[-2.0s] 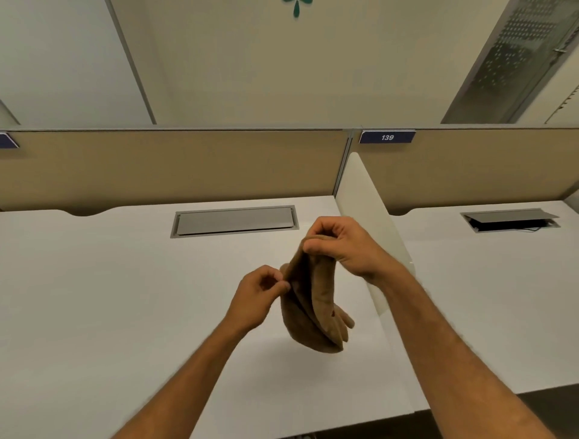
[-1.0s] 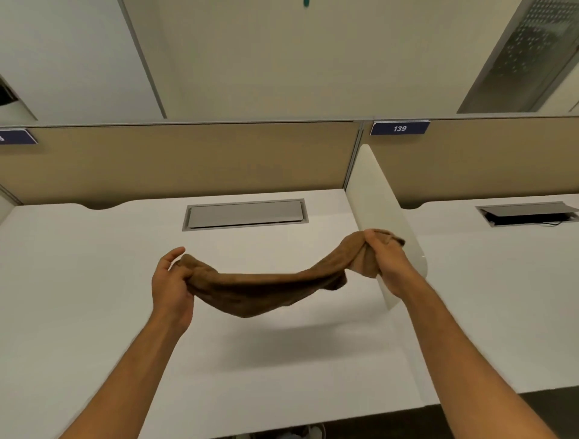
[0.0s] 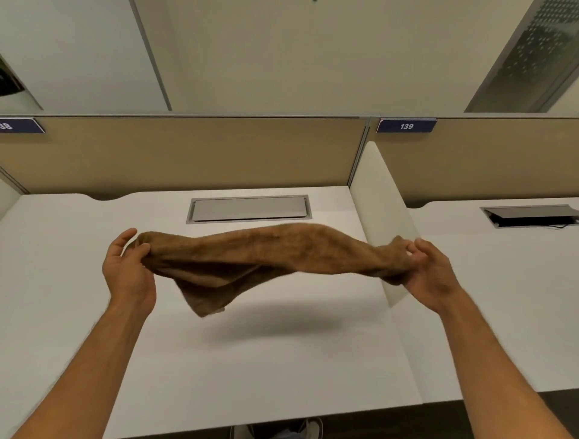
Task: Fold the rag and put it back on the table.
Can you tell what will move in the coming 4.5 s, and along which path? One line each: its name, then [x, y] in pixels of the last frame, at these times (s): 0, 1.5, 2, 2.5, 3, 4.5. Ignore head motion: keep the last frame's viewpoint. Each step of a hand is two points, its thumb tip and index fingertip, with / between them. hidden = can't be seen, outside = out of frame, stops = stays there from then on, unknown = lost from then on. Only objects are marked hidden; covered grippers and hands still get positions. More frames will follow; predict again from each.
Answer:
brown rag: [271, 252] [265, 268] [301, 259] [291, 267] [291, 278] [304, 281]
left hand: [150, 247]/[140, 231] [137, 245]/[134, 235] [159, 259]/[170, 261] [169, 267]/[175, 262] [273, 253]/[274, 242] [227, 320]/[225, 325]
right hand: [394, 243]/[380, 254] [400, 232]/[397, 230] [428, 214]/[425, 216] [423, 213]/[418, 215] [328, 225]/[324, 224] [399, 204]/[395, 204]

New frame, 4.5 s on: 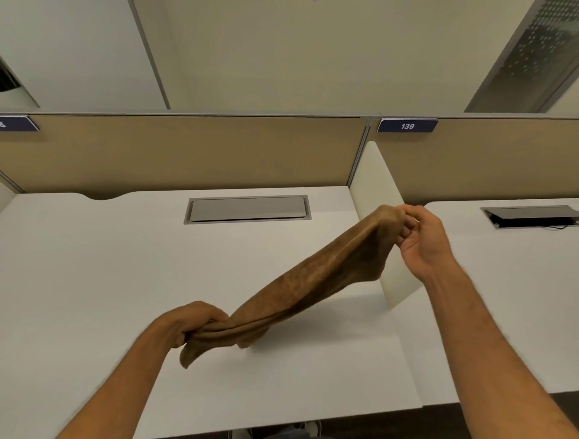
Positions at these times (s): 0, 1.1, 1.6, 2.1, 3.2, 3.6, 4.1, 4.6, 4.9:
brown rag: [303, 285] [287, 271] [290, 267] [282, 273] [247, 264] [252, 247] [261, 242] [267, 230] [273, 249]
left hand: [225, 324]/[223, 330] [160, 248]/[159, 232] [152, 250]/[154, 249] [228, 226]/[237, 225] [234, 228]/[240, 231] [207, 228]/[212, 223] [212, 208]/[216, 194] [261, 216]/[257, 193] [255, 226]/[249, 199]
right hand: [401, 208]/[396, 208] [427, 250]/[414, 243] [419, 234]/[416, 248] [339, 217]/[336, 232] [272, 282]/[266, 287] [303, 263]/[300, 256] [304, 234]/[300, 235] [266, 223]/[270, 212] [277, 242]/[284, 223]

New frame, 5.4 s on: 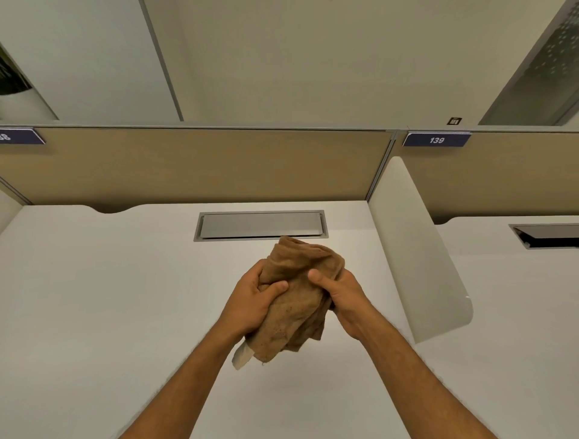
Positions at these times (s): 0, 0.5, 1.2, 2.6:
brown rag: [293, 298] [295, 298] [316, 273] [354, 272]
left hand: [287, 277]/[284, 262] [295, 307]/[286, 276] [282, 265]/[297, 252] [345, 275]/[341, 255]
right hand: [309, 269]/[313, 261] [303, 292]/[306, 276] [339, 257]/[331, 252] [363, 280]/[366, 261]

